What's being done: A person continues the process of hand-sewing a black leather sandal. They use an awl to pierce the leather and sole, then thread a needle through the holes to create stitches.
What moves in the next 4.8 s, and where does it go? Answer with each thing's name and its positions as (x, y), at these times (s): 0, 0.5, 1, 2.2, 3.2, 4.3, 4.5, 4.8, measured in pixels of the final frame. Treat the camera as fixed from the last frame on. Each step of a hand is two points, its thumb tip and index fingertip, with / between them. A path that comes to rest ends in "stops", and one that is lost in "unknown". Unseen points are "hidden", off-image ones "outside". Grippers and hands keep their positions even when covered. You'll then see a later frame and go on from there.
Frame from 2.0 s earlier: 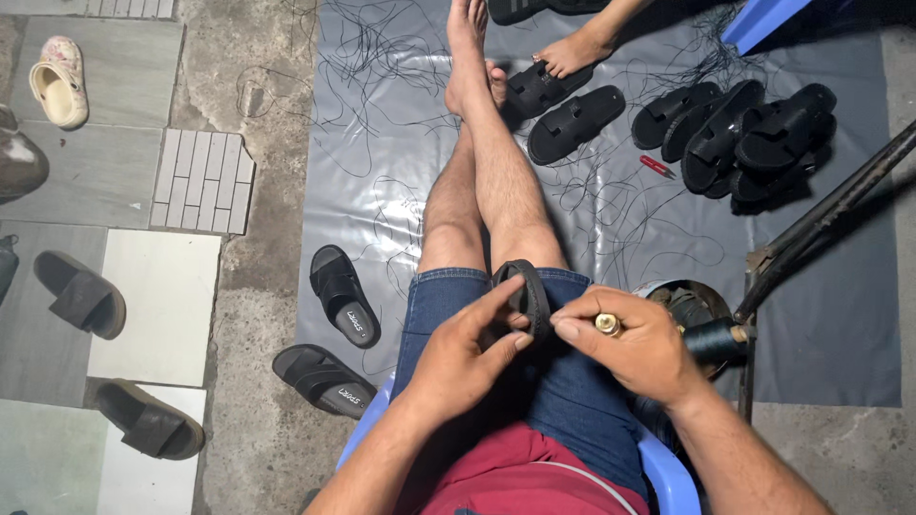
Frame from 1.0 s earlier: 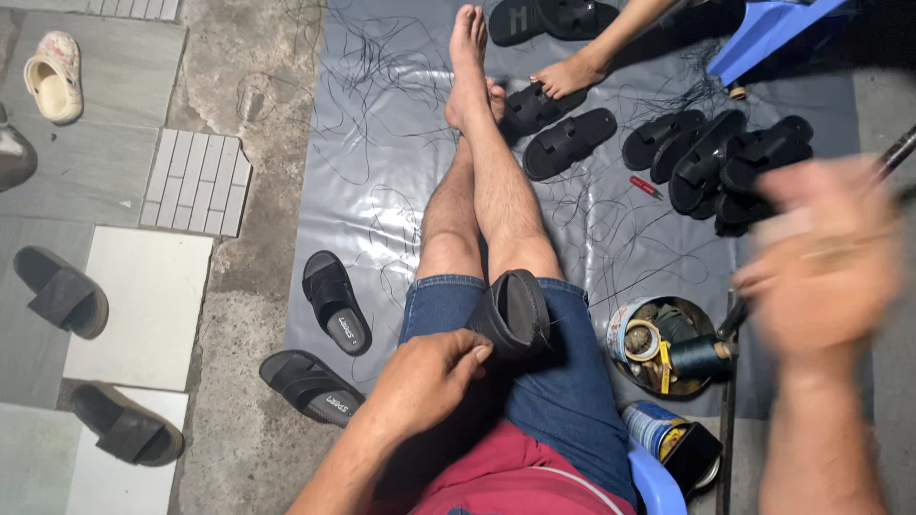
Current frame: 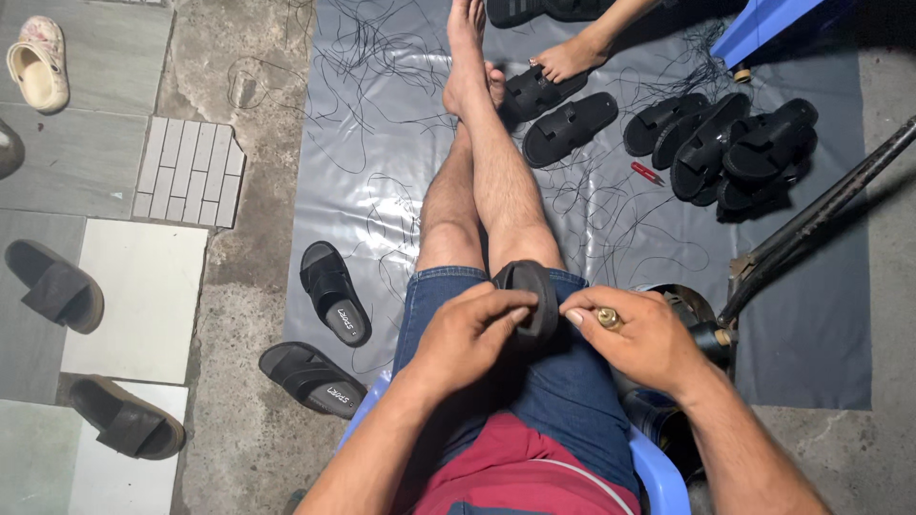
black leather sandal: (524, 300) (521, 307) (507, 318) (521, 290) (533, 295) (520, 294) (519, 291) (518, 304)
brass-handled awl: (607, 316) (618, 323) hidden hidden (561, 310) (585, 321) (558, 328) (842, 223)
left hand: (525, 316)/(534, 299) (516, 327)/(529, 304) (344, 296)/(325, 303) (559, 322)/(554, 320) (534, 318)/(540, 291) (518, 337)/(514, 284) (521, 329)/(518, 295) (494, 328)/(503, 313)
right hand: (571, 311)/(559, 309) (587, 330)/(584, 335) (610, 323)/(575, 292) (605, 319)/(566, 305) (581, 322)/(568, 317) (555, 328)/(533, 324) (531, 329)/(527, 319) (860, 153)/(865, 189)

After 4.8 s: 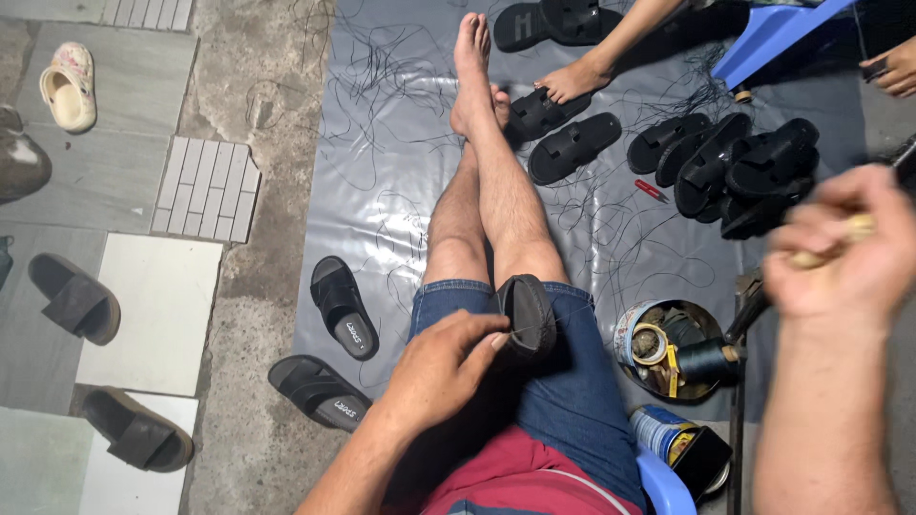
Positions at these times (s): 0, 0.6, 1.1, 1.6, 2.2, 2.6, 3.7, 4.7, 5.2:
black leather sandal: (522, 318) (529, 324) (525, 312) (528, 307) (519, 329) (524, 340) (532, 333) (507, 323) (527, 340)
brass-handled awl: (833, 240) (616, 331) (607, 320) (595, 326) (622, 389) hidden hidden hidden hidden
left hand: (499, 340)/(508, 326) (508, 378)/(518, 389) (534, 329)/(536, 309) (556, 352)/(532, 287) (569, 407)/(572, 365) (387, 337)/(379, 334) (583, 372)/(580, 369) (537, 390)/(546, 385) (546, 386)/(562, 354)
right hand: (847, 174)/(853, 208) (583, 331)/(578, 326) (580, 323)/(572, 319) (562, 323)/(559, 317) (580, 396)/(589, 407) (629, 368)/(596, 336) (617, 383)/(592, 352) (584, 389)/(561, 368) (598, 411)/(572, 388)

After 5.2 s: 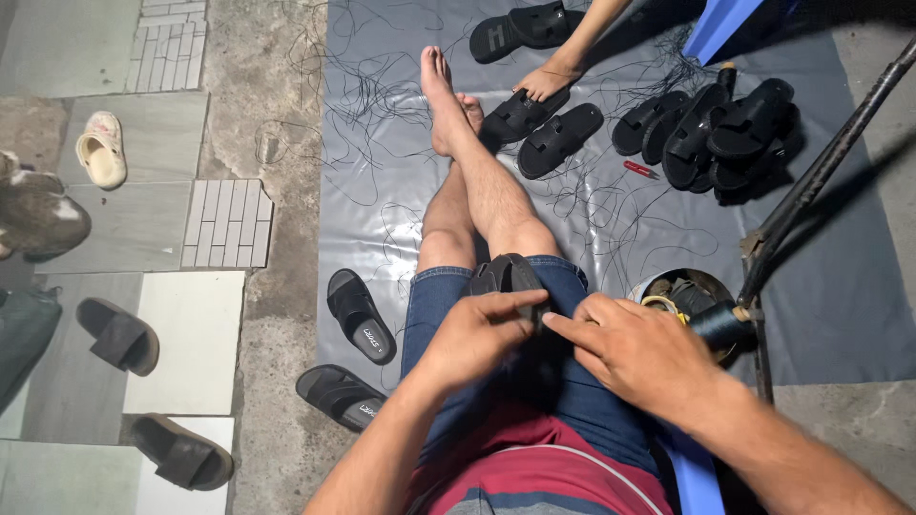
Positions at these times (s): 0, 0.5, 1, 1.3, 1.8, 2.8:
brass-handled awl: hidden (593, 319) (576, 328) (546, 363) (829, 263) (597, 322)
left hand: (530, 326)/(542, 297) (523, 330)/(523, 285) (519, 349)/(514, 297) (519, 366)/(516, 325) (487, 352)/(498, 344) (516, 420)/(529, 429)
right hand: (578, 340)/(553, 324) (555, 322)/(552, 312) (537, 327)/(529, 332) (533, 361)/(523, 354) (829, 204)/(865, 178) (566, 322)/(569, 326)

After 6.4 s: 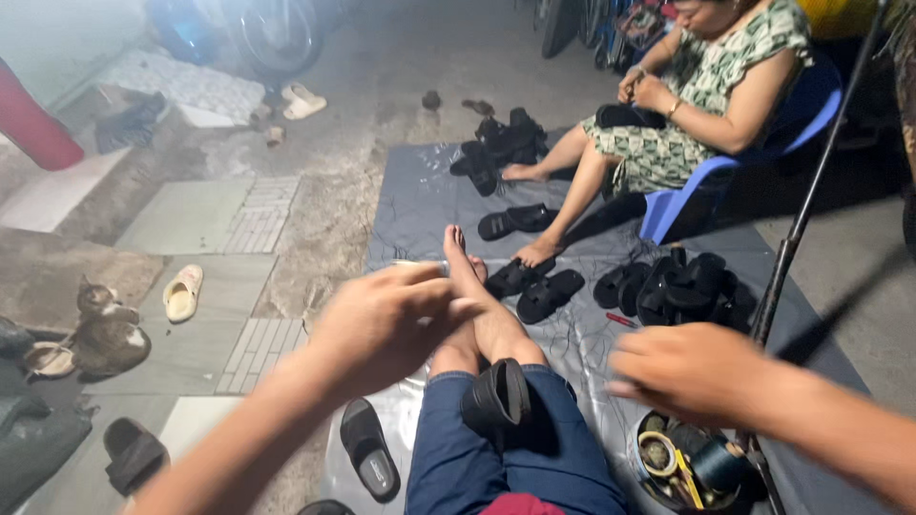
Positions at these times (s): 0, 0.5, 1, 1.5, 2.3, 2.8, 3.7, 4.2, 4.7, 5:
black leather sandal: (497, 399) (497, 399) (497, 399) (504, 395) (492, 371) (499, 374) (505, 388) (506, 384) (509, 386) (502, 391)
brass-handled awl: hidden hidden (783, 466) (564, 424) (538, 394) (538, 392) (533, 412) (542, 410) (562, 411) (575, 412)
right hand: (571, 367)/(591, 355) (474, 255)/(457, 227) (726, 447)/(747, 465) (549, 431)/(549, 405) (570, 403)/(538, 392) (571, 398)/(539, 388) (557, 426)/(541, 408) (566, 426)/(546, 406) (619, 437)/(585, 408) (547, 414)/(543, 408)

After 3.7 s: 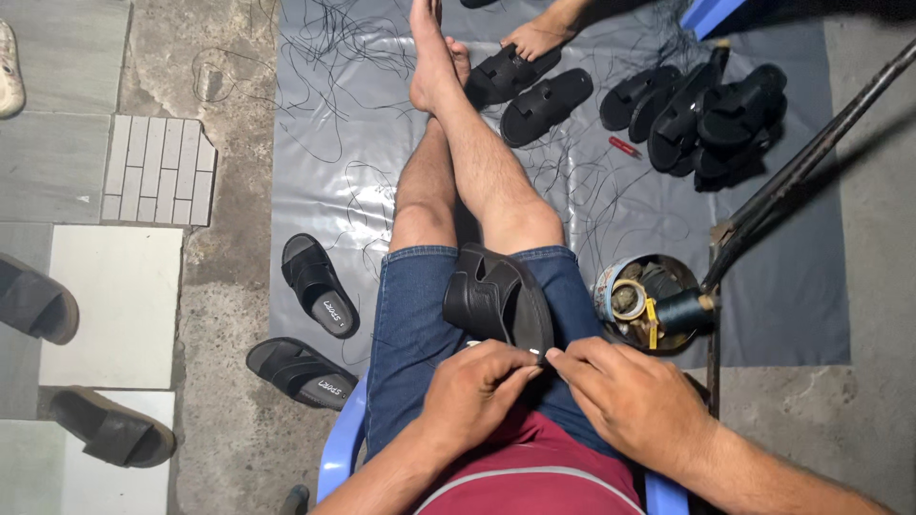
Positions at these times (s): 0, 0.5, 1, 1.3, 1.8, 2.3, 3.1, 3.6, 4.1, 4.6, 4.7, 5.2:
black leather sandal: (498, 300) (504, 308) (504, 299) (494, 307) (498, 308) (499, 311) (499, 308) (505, 298) (507, 320) (505, 318) stops
brass-handled awl: (541, 353) (553, 351) (583, 358) (602, 363) (604, 358) (623, 338) (604, 347) (600, 341) (577, 344) (552, 346) (551, 347) (566, 345)
left hand: (534, 371)/(532, 366) (543, 372)/(550, 365) (539, 355)/(562, 332) (521, 365)/(521, 330) (520, 375)/(523, 337) (511, 359)/(518, 344) (518, 502)/(538, 504) (526, 343)/(536, 322) (433, 318)/(437, 315) (549, 377)/(539, 349) (547, 368)/(537, 354) (562, 359)/(561, 354)
right hand: (573, 375)/(553, 351) (583, 375)/(560, 348) (654, 397)/(612, 348) (561, 362)/(556, 350) (568, 360)/(570, 371) (596, 343)/(601, 342) (570, 353)/(567, 353) (565, 350)/(560, 344) (599, 356)/(566, 340) (589, 363)/(555, 346) (592, 361)/(554, 345) (594, 359)/(569, 337)

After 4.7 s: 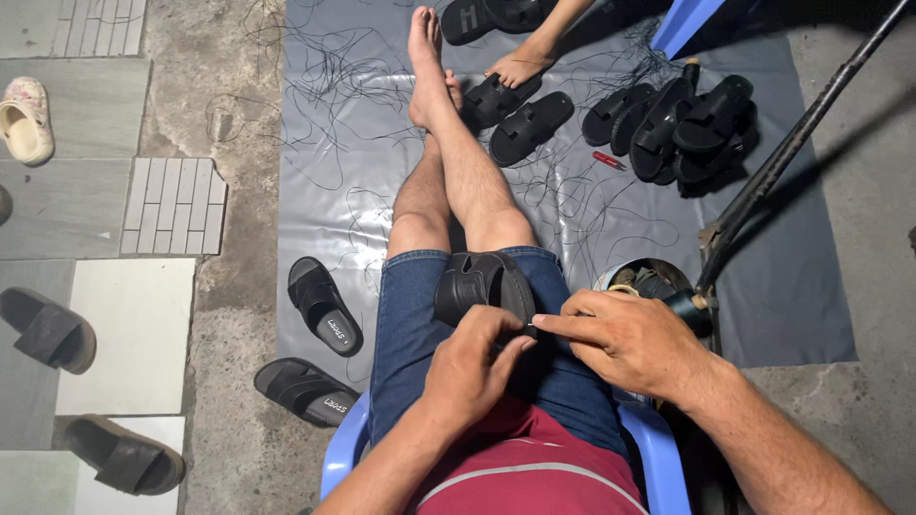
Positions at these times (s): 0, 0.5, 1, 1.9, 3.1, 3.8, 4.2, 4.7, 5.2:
brass-handled awl: (532, 325) (548, 325) (524, 347) (538, 342) (586, 343) (575, 338) (623, 330) (585, 363) (587, 326)
left hand: (528, 342)/(519, 330) (542, 335)/(542, 331) (513, 361)/(515, 352) (526, 363)/(533, 356) (516, 371)/(508, 323) (491, 345)/(499, 336) (484, 366)/(489, 366) (488, 371)/(480, 386) (481, 489)/(499, 493)
right hand: (571, 335)/(535, 323) (574, 335)/(550, 317) (547, 365)/(531, 342) (556, 358)/(542, 343) (545, 350)/(549, 359) (543, 338)/(540, 335) (602, 316)/(607, 274) (556, 367)/(556, 366) (562, 329)/(561, 320)

